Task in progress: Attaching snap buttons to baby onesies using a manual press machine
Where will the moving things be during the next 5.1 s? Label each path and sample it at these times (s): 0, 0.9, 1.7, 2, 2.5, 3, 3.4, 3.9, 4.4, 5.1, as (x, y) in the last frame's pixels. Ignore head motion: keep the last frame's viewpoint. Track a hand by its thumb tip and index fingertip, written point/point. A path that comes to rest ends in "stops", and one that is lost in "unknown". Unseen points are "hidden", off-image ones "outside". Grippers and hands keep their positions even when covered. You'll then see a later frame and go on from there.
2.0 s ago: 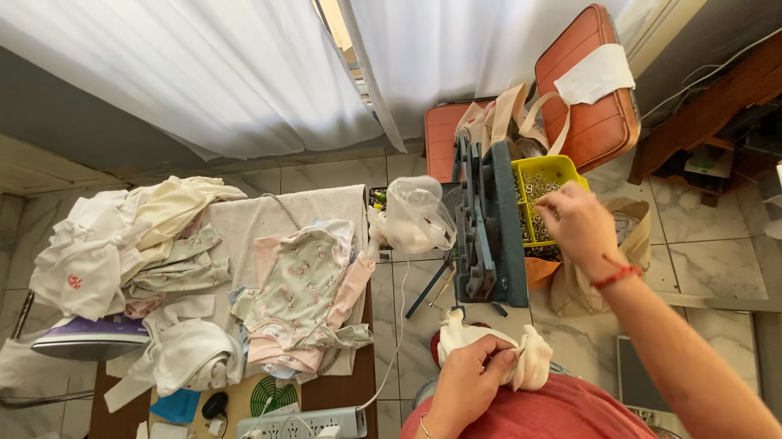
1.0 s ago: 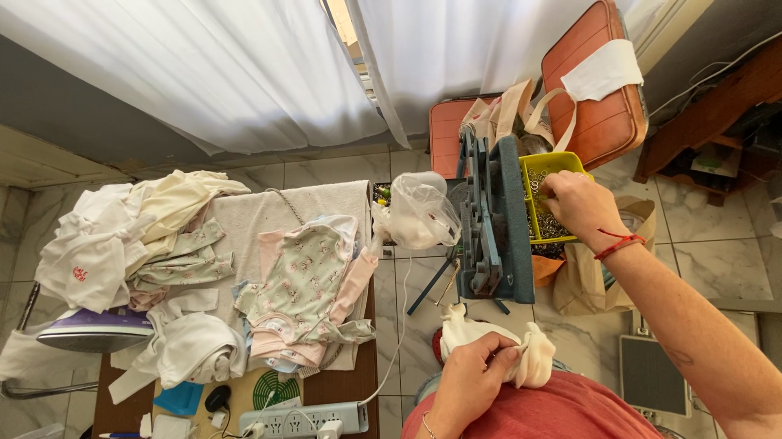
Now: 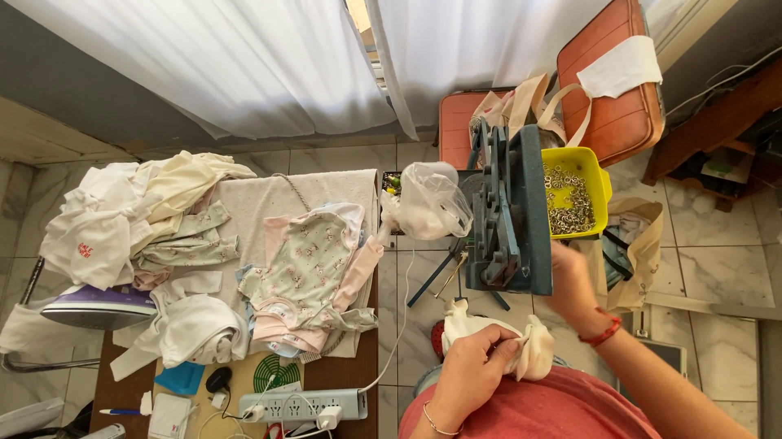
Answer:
cream baby onesie with colorful print: (503, 338) (501, 341) (530, 356) (505, 381) (507, 392) (502, 378) (510, 377) (500, 370) (501, 371) (479, 388)
left hand: (516, 343)/(516, 345) (510, 346)/(512, 348) (485, 371)/(480, 363) (469, 433)/(493, 408) (473, 418)/(446, 432) (484, 413)/(489, 412) (491, 413)/(496, 411) (507, 402)/(494, 396) (506, 405)/(495, 401) outside/(423, 426)
right hand: (519, 267)/(518, 264) (507, 297)/(510, 302) (597, 373)/(579, 347) (631, 416)/(599, 414) (642, 429)/(641, 419) (598, 398)/(587, 393) (587, 432)/outside (547, 417)/(540, 424) (549, 415)/(567, 420) (530, 416)/(498, 428)

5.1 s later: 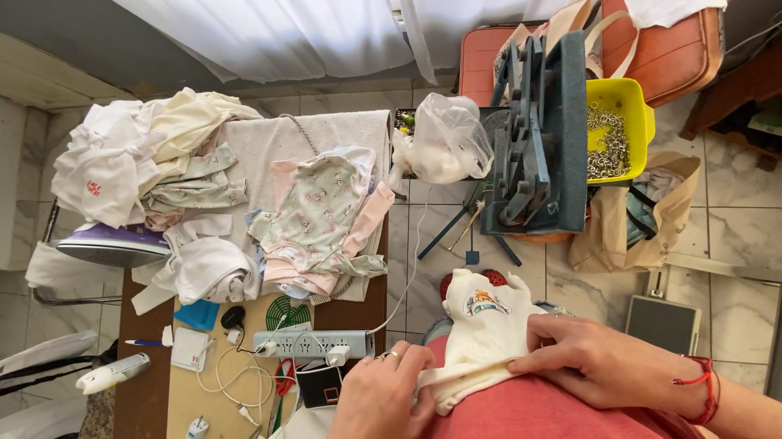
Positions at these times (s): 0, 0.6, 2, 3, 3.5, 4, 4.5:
cream baby onesie with colorful print: (485, 333) (485, 332) (511, 323) (505, 263) (495, 258) (485, 253) (481, 332)
left hand: (425, 388)/(425, 367) (406, 392)/(421, 383) (491, 298)/(487, 297) (487, 228)/(484, 229) (484, 222)/(483, 223) (482, 229)/(479, 224) (505, 383)/(512, 386)
right hand: (537, 362)/(502, 372) (537, 363)/(515, 368) (510, 307)/(502, 302) (574, 204)/(562, 198) (584, 213)/(570, 204) (500, 217)/(499, 207) (507, 363)/(508, 372)

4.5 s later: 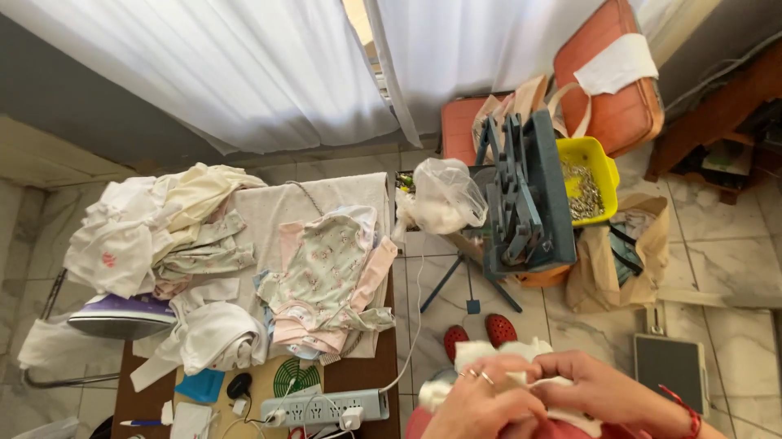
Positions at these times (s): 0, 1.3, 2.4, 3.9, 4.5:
cream baby onesie with colorful print: (501, 366) (547, 337) (533, 322) (530, 327) (531, 329)
left hand: (531, 412)/(539, 413) (557, 369)/(554, 368) (550, 355)/(535, 345) (550, 364)/(534, 356) (555, 366)/(536, 358)
right hand: (529, 396)/(531, 406) (561, 373)/(561, 366) (537, 166)/(541, 172) (567, 198)/(565, 200) (565, 198)/(564, 199)

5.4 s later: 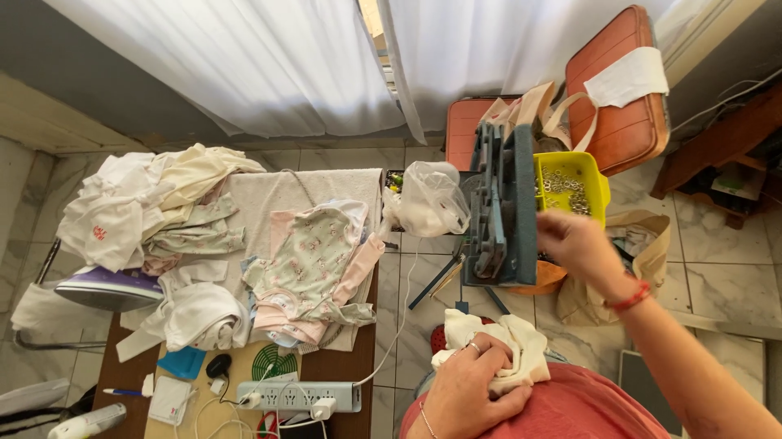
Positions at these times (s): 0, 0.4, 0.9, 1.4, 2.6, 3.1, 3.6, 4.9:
cream baby onesie with colorful print: (503, 341) (496, 344) (492, 342) (473, 355) (507, 356) (508, 356) (500, 344) (442, 282)
left hand: (527, 389)/(505, 372) (519, 385)/(500, 368) (496, 386)/(482, 376) (463, 370)/(466, 359) (529, 379)/(514, 370) (523, 364)/(526, 358) (489, 327)/(488, 331) (461, 275)/(457, 278)
right hand: (530, 243)/(531, 236) (490, 271)/(475, 253) (515, 294)/(504, 300) (574, 334)/(557, 324) (608, 342)/(586, 326) (604, 358)/(580, 335) (508, 320)/(512, 330) (513, 297)/(497, 284)

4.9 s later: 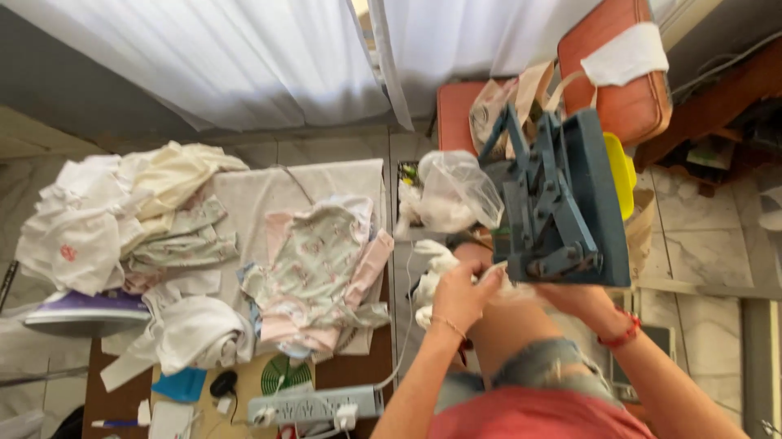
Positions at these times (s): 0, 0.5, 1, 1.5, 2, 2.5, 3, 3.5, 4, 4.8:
cream baby onesie with colorful print: (470, 283) (489, 294) (498, 316) (533, 316) (522, 328) (537, 323) (528, 333) stops
left hand: (503, 276)/(495, 280) (501, 279)/(499, 278) (544, 324)/(545, 321) (579, 331)/(582, 322) (571, 328)/(563, 328) (584, 342)/(576, 343) (573, 344)/(566, 345) (574, 342)/(568, 344) (578, 344)/(570, 345) (580, 346)/(572, 345)
right hand: (540, 292)/(523, 279) (531, 287)/(517, 278) (565, 335)/(556, 324) (584, 335)/(587, 316) (585, 318)/(584, 324) (554, 164)/(560, 163) (569, 181)/(565, 180) (533, 265)/(534, 248) (540, 275)/(524, 270) (591, 192)/(593, 194)

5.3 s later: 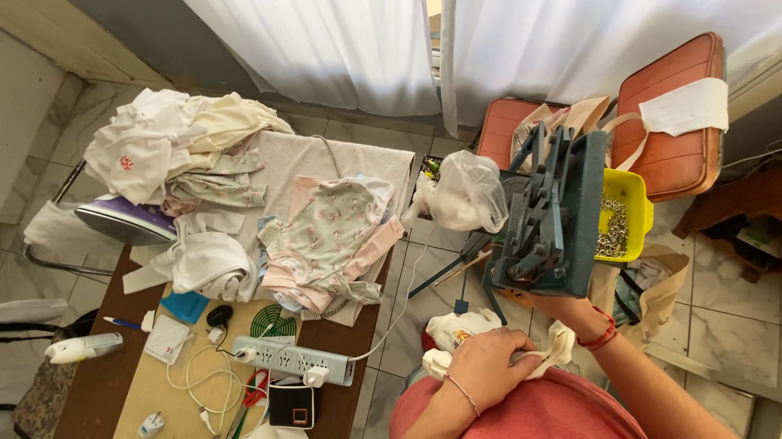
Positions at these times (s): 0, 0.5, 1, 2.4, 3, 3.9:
cream baby onesie with colorful print: (483, 338) (479, 340) (482, 340) (535, 365) stops
left hand: (537, 358)/(530, 356) (534, 359)/(526, 356) (536, 363)/(529, 359) (500, 399)/(494, 359) (440, 365)/(432, 363) (482, 379)/(490, 363)
right hand: (537, 278)/(502, 280) (517, 286)/(498, 268) (514, 287)/(494, 262) (602, 418)/(589, 409) (525, 399)/(514, 391) (500, 384)/(494, 388)

